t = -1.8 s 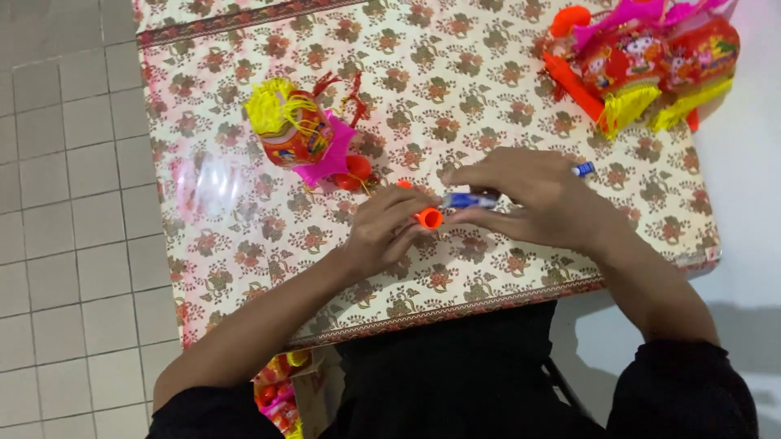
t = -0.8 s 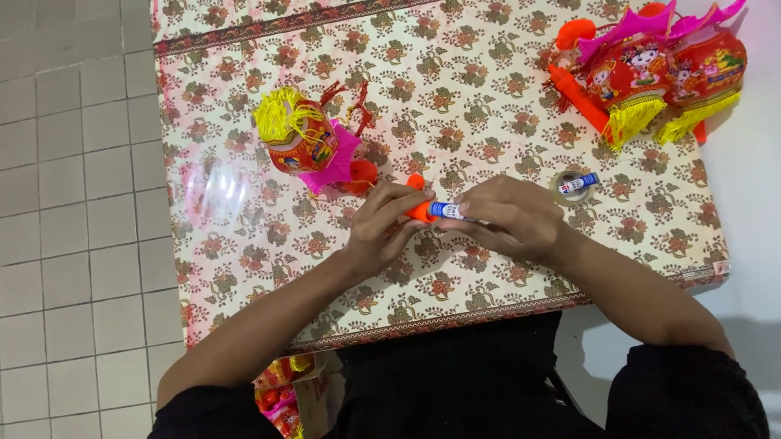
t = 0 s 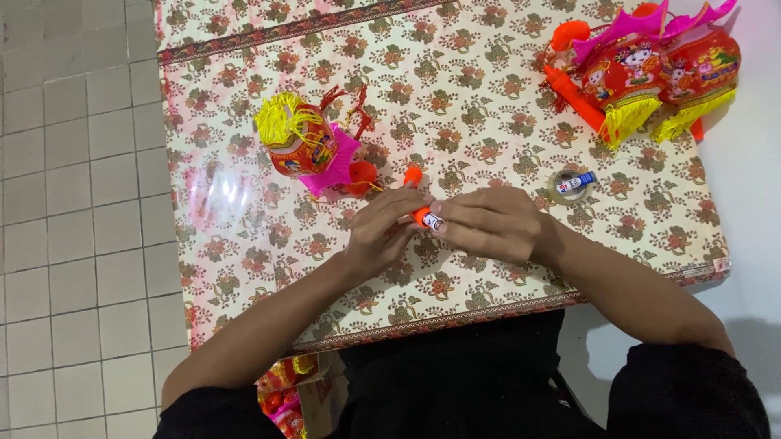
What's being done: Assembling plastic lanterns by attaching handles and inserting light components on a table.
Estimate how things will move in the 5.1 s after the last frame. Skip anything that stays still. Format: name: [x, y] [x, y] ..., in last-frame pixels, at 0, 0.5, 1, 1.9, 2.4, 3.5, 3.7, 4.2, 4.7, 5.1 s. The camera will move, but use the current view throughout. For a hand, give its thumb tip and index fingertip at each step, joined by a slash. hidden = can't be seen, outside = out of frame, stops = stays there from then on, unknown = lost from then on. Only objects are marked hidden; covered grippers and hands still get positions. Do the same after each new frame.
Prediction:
orange plastic handle tube: [421, 216] [422, 220] [413, 206] [422, 214] [414, 201] [400, 200] [407, 216] [473, 120] [449, 165] [441, 182]
blue and white battery: [576, 182] [576, 182] [580, 181] [484, 196] [431, 186] [404, 198] [392, 214] [471, 94] [438, 162] [420, 193]
left hand: [430, 226]/[433, 202] [427, 225]/[431, 201] [416, 210]/[419, 198] [429, 225]/[433, 202] [419, 209]/[423, 182] [406, 209]/[416, 191] [394, 220]/[405, 200] [423, 194]/[410, 157] [407, 191]/[410, 169] [419, 202]/[419, 183]
right hand: [436, 235]/[433, 232] [459, 221]/[459, 216] [585, 169]/[594, 161] [482, 191]/[475, 183] [428, 196]/[432, 173] [419, 220]/[412, 200] [407, 238]/[414, 177] [470, 139]/[459, 129] [450, 158]/[439, 178] [432, 194]/[442, 181]

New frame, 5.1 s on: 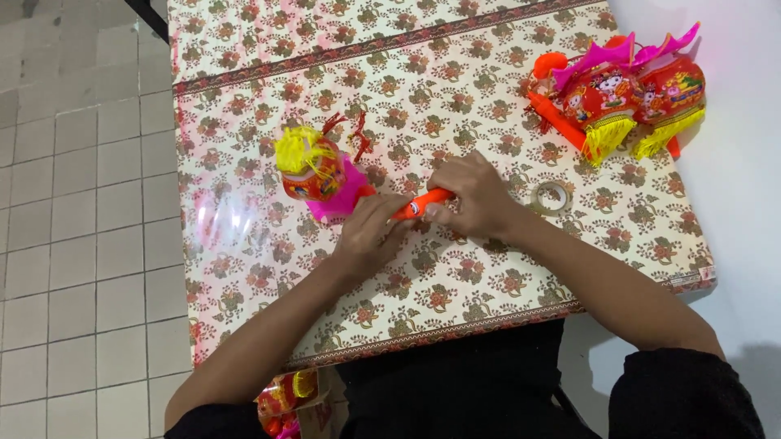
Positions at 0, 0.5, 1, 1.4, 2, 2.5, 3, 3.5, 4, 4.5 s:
orange plastic handle tube: [434, 199] [429, 200] [424, 202] [438, 206] [431, 206] [421, 204] [423, 201] [421, 198] [417, 206] [421, 205]
left hand: [414, 218]/[414, 200] [412, 214]/[410, 199] [401, 212]/[402, 199] [412, 216]/[416, 207] [411, 219]/[412, 207] [409, 214]/[407, 200] [407, 214]/[405, 198] [405, 215]/[402, 200] [414, 219]/[408, 201] [412, 216]/[401, 186]
right hand: [426, 210]/[436, 198] [418, 210]/[431, 191] [419, 206]/[428, 190] [419, 209]/[426, 199] [427, 205]/[415, 201] [431, 195]/[421, 197] [434, 185]/[430, 194] [422, 205]/[425, 189] [423, 211]/[427, 198] [423, 216]/[427, 198]

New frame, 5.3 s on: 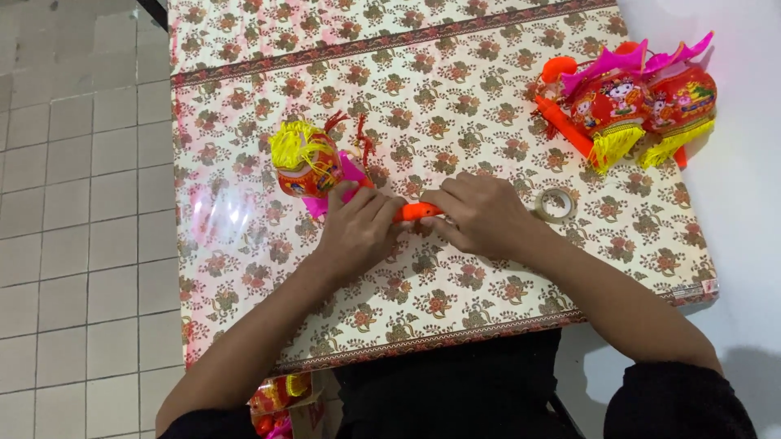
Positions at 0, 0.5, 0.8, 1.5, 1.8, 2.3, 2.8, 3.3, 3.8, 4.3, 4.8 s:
red lantern with pink top and yellow tassel: [310, 167] [310, 167] [308, 164] [328, 163] [376, 192] [391, 204] [387, 199] [316, 159] [304, 149] [284, 173] [284, 173]
orange plastic handle tube: [423, 211] [423, 224] [437, 209] [457, 165] [455, 159] [467, 159] [467, 172] [454, 166] [435, 190] [416, 223] [425, 226]
left hand: [412, 220]/[402, 200] [408, 223]/[408, 214] [402, 219]/[385, 159] [347, 183]/[311, 141] [351, 196]/[361, 161] [375, 198]/[384, 170] [366, 194]/[378, 166] [331, 185]/[315, 136] [302, 161]/[314, 150] [415, 231]/[405, 210] [404, 222]/[402, 213]
right hand: [422, 222]/[427, 199] [430, 218]/[424, 222] [429, 213]/[428, 219] [464, 168]/[442, 154] [464, 172]/[442, 156] [474, 153]/[453, 169] [470, 164]/[447, 170] [465, 168]/[456, 168] [443, 191]/[443, 202] [421, 216]/[431, 241] [417, 232]/[414, 220]

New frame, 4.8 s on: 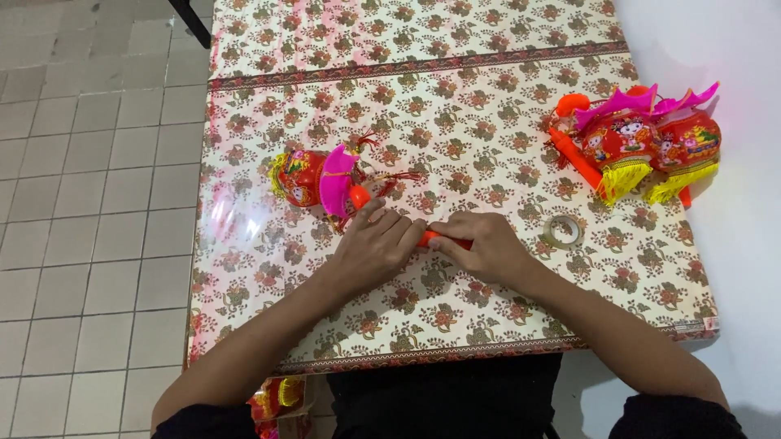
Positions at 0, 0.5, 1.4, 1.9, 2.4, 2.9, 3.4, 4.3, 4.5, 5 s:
orange plastic handle tube: [439, 240] [437, 229] [435, 230] [429, 231] [433, 230] [430, 237] [448, 224] [431, 240] [427, 240] [426, 237]
blue and white battery: hidden hidden hidden hidden hidden hidden hidden [461, 232] [541, 200] [582, 200]
left hand: [419, 235]/[418, 225] [423, 237]/[416, 218] [424, 237]/[415, 222] [423, 238]/[414, 223] [422, 238]/[416, 222] [422, 231]/[406, 231] [406, 215]/[393, 225] [430, 249]/[431, 232] [431, 254]/[428, 235] [431, 252]/[432, 226]
right hand: [432, 244]/[428, 233] [429, 242]/[426, 220] [428, 242]/[430, 224] [432, 235]/[428, 227] [429, 249]/[428, 224] [428, 245]/[427, 229] [434, 236]/[434, 223] [468, 233]/[464, 213] [535, 197]/[544, 175] [556, 214]/[567, 207]

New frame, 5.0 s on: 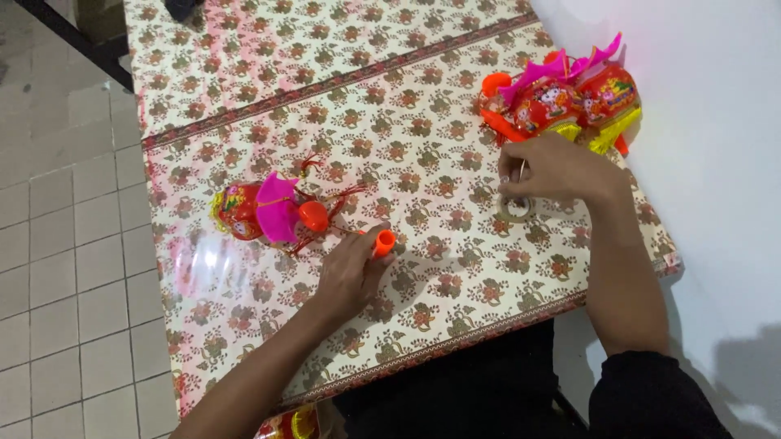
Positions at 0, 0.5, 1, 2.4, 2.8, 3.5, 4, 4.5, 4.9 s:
orange plastic handle tube: [383, 244] [389, 242] [398, 231] [396, 244] [402, 249] [374, 232] [392, 237] [403, 213] [410, 207]
blue and white battery: hidden hidden hidden [508, 169] [496, 200] stops
blue and white battery: [519, 174] [489, 190] [496, 193] stops
left hand: [392, 258]/[387, 232] [385, 254]/[389, 225] [391, 240]/[390, 218] [390, 256]/[408, 244] [400, 258]/[413, 248] [371, 242]/[381, 230] [385, 243]/[391, 235] [388, 238]/[376, 212] [372, 248]/[368, 225]
right hand: [499, 193]/[510, 183] [485, 204]/[485, 192] [423, 206]/[390, 223] [506, 162]/[517, 156] [489, 212]/[500, 205] [495, 204]/[501, 201] [449, 200]/[452, 176] [410, 225]/[400, 210] [415, 216]/[401, 201]

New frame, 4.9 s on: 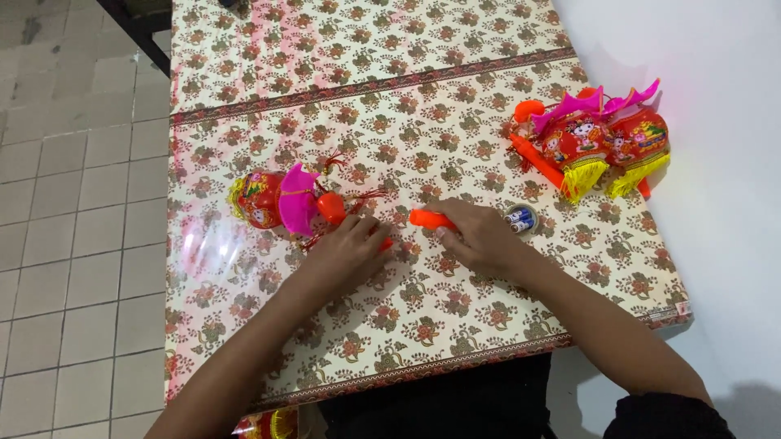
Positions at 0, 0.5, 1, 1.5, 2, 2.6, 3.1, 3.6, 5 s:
red lantern with pink top and yellow tassel: [275, 200] [278, 207] [278, 210] [278, 208] [278, 208] [280, 208] [286, 210] [285, 210] [277, 217]
orange plastic handle tube: [433, 219] [422, 240] [418, 239] [417, 248] [422, 240] [426, 242] stops
left hand: [387, 254]/[386, 231] [400, 255]/[403, 237] [401, 251]/[406, 230] [406, 256]/[409, 241] [402, 248]/[400, 231] [408, 251]/[407, 233] [409, 251]/[399, 230] [405, 249]/[397, 228] [407, 256]/[403, 239]
right hand: [438, 228]/[424, 212] [417, 250]/[418, 234] [423, 246]/[421, 231] [419, 253]/[415, 241] [419, 250]/[418, 233] [419, 252]/[418, 235] [424, 254]/[422, 237] stops

